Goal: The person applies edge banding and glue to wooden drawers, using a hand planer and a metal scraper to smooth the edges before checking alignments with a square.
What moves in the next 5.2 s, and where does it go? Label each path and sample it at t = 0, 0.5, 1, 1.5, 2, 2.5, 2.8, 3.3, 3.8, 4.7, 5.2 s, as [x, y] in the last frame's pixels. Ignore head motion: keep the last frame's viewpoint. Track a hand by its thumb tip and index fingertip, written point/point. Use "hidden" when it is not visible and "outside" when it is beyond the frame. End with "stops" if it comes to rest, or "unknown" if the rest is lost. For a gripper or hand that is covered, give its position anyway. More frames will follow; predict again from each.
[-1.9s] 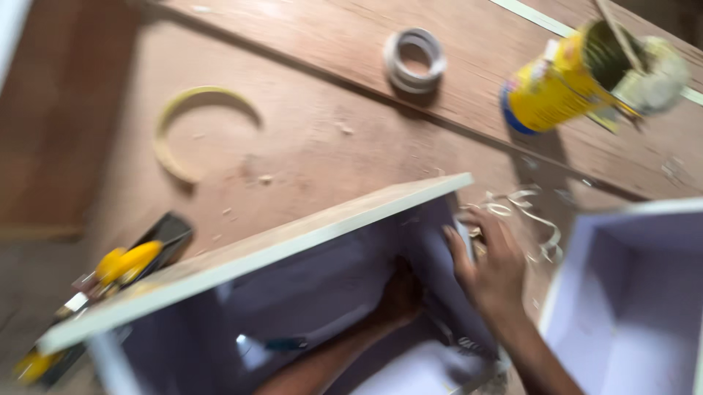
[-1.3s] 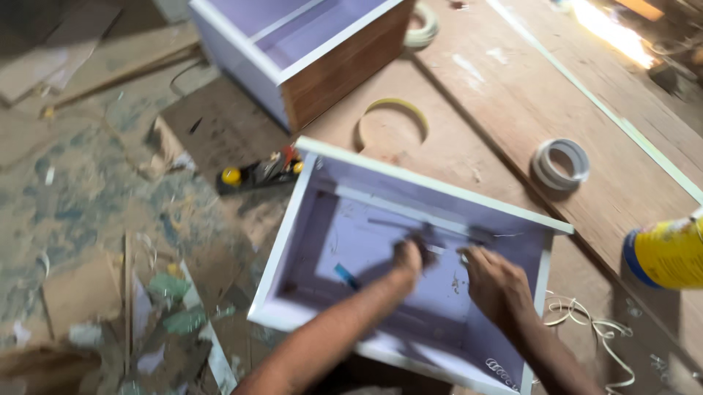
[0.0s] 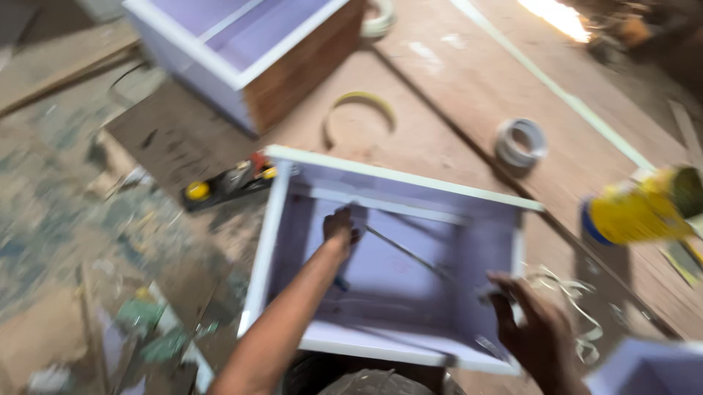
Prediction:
lavender-lined drawer with white edging: [384, 263] [409, 254] [467, 270] [480, 266] [476, 260] [499, 266] [492, 256] [497, 264] [489, 262] [460, 249] [446, 249]
metal try square: [423, 263] outside [522, 346] [547, 341] stops
flat slotted metal scraper blade: hidden [497, 371] [497, 371] [497, 371] [473, 362] outside outside [511, 376] [530, 393] [544, 287] [512, 329]
left hand: [345, 206]/[346, 213] [488, 348]/[505, 326] [492, 384]/[495, 352] [499, 385]/[493, 363] [496, 381]/[486, 329] outside/[499, 335] outside/[487, 332] outside/[498, 337] outside/[506, 332] [469, 373]/[507, 338] [468, 370]/[491, 338]
right hand: [489, 297]/[490, 278] outside [537, 376]/[538, 379] [490, 381]/[512, 362] [469, 391]/[498, 361] outside/[492, 384] outside/[489, 394] outside/[512, 366] outside/[524, 364] [542, 315]/[537, 288] [520, 342]/[508, 309]

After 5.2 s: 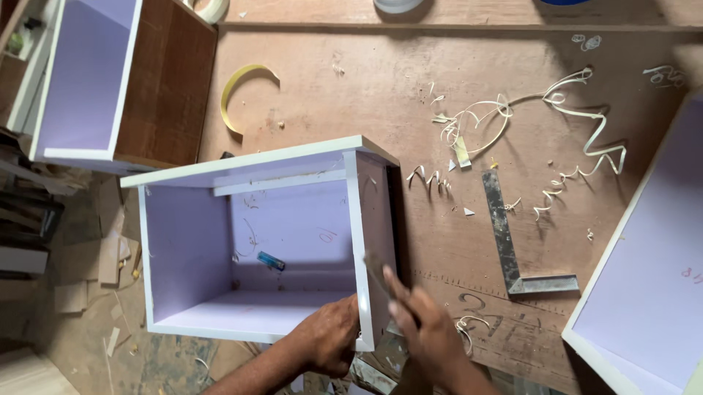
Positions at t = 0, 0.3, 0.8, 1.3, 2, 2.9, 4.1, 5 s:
lavender-lined drawer with white edging: [261, 244] [261, 246] [259, 249] [260, 255] [256, 252] [263, 258] [266, 263] [304, 258]
flat slotted metal scraper blade: [382, 280] [378, 232] [375, 183] [370, 188] [377, 211] [370, 190] outside [362, 313]
left hand: [346, 342]/[374, 297] [344, 346]/[374, 298] [347, 353]/[376, 304] [352, 347]/[374, 303] [351, 337]/[373, 299] [355, 339]/[378, 296] [359, 329]/[358, 338] [203, 335]/[185, 341]
right hand: [394, 292]/[386, 256] [391, 258]/[388, 229] [386, 217]/[386, 191] [374, 202]/[380, 176] [382, 235]/[379, 212] [374, 204]/[376, 191] outside/[470, 383] [382, 325]/[384, 304]

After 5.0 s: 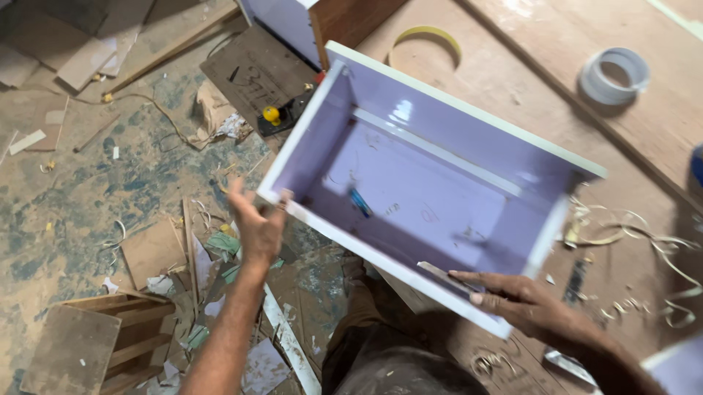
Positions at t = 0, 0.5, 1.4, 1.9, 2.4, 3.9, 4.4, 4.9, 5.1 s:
lavender-lined drawer with white edging: [423, 197] [416, 148] [420, 146] [414, 143] [414, 145] [435, 153] stops
flat slotted metal scraper blade: [453, 280] [448, 279] [407, 241] [384, 234] [371, 224] [424, 172] [402, 241] [439, 248] [443, 250]
left hand: [286, 192]/[237, 179] [304, 193]/[271, 166] [313, 199]/[277, 177] [313, 198]/[283, 175] [314, 199]/[283, 175] [408, 232]/[383, 168] [393, 230]/[406, 235] [434, 238]/[442, 252] [441, 244]/[451, 258]
right hand: [486, 303]/[468, 285] [474, 285]/[471, 283] [420, 243]/[407, 239] [407, 241]/[394, 234] [378, 225]/[366, 217] [425, 196]/[423, 187] [491, 371]/[482, 356] outside outside/[464, 392]

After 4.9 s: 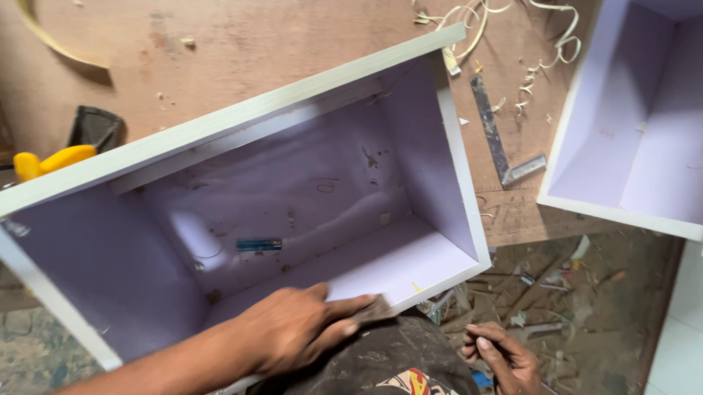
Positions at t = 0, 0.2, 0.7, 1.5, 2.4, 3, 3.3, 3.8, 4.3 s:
lavender-lined drawer with white edging: [253, 214] [253, 214] [253, 214] [245, 214] [257, 201] [264, 197] [263, 198] [260, 200] [228, 224]
flat slotted metal scraper blade: [366, 312] [371, 311] [389, 304] [372, 312] [385, 295] [416, 278] [430, 274] [445, 266] [323, 215]
left hand: [354, 326]/[370, 295] [366, 325]/[383, 295] [364, 318]/[380, 291] [368, 315]/[381, 288] [363, 308]/[379, 281] [394, 294]/[404, 267] [411, 290]/[422, 263] [434, 278]/[437, 254] [338, 238]/[317, 230]
right hand: [484, 342]/[473, 330] [482, 344]/[473, 331] [471, 347]/[460, 335] [466, 275]/[481, 246] [470, 277]/[478, 250] [470, 276]/[477, 250] [468, 276]/[476, 247] [470, 275]/[475, 248] [449, 287]/[447, 254]

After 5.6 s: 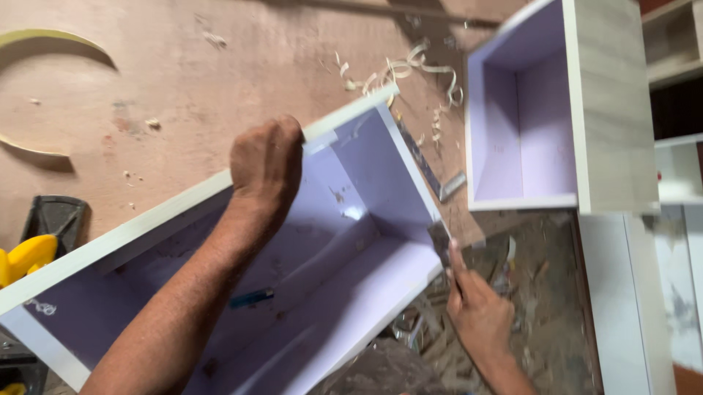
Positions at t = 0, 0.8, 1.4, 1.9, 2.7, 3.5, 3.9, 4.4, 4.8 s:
lavender-lined drawer with white edging: [236, 269] [234, 265] [230, 267] [228, 269] [236, 264] [232, 263] [237, 266] [219, 261] [219, 261]
flat slotted metal scraper blade: [443, 248] [437, 236] [425, 208] [420, 202] [386, 136] [383, 128] [399, 217] [430, 167] [395, 153]
left hand: [278, 132]/[282, 141] [271, 132]/[278, 142] [273, 133]/[279, 142] [270, 132]/[279, 143] [274, 133]/[283, 145] [272, 136]/[284, 150] [287, 133]/[291, 123] [408, 197]/[412, 198] [401, 184]/[399, 180]
right hand: [454, 275]/[456, 242] [449, 256]/[445, 222] [435, 238]/[435, 207] [421, 212]/[422, 179] [397, 164]/[394, 126] [395, 157]/[393, 118] [413, 231]/[409, 198] [421, 143]/[421, 135] [381, 138]/[372, 138]

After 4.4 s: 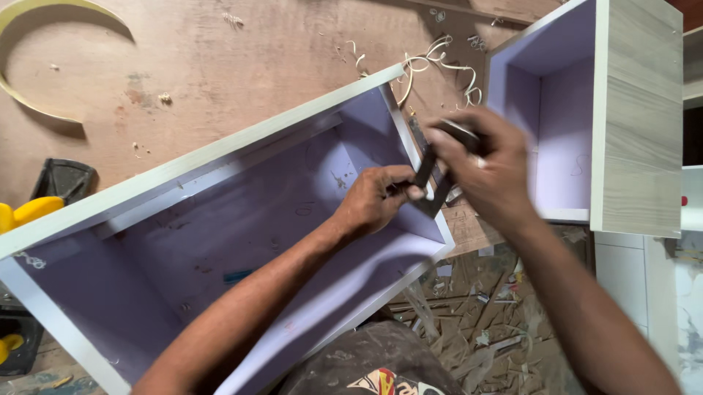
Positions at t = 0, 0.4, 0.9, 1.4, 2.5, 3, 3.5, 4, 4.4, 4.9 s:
lavender-lined drawer with white edging: [225, 252] [225, 252] [225, 252] [225, 252] [225, 252] [225, 252] [254, 182] [238, 178] [231, 164] [225, 174]
flat slotted metal scraper blade: [442, 167] [407, 152] [409, 175] [412, 198] [355, 256] [223, 333] [126, 374] [100, 333] [61, 273] [46, 254]
left hand: [417, 197]/[421, 199] [411, 185]/[409, 181] [421, 197]/[414, 195] [415, 211]/[418, 200] [334, 290]/[332, 263] outside outside outside outside outside
right hand: [434, 137]/[434, 130] [394, 133]/[385, 133] [395, 150]/[386, 146] [422, 171]/[401, 158] [379, 279]/[374, 242] [251, 361]/[231, 320] outside/[142, 361] [118, 359]/[105, 312] [88, 307]/[72, 257] [56, 266]/[48, 223]

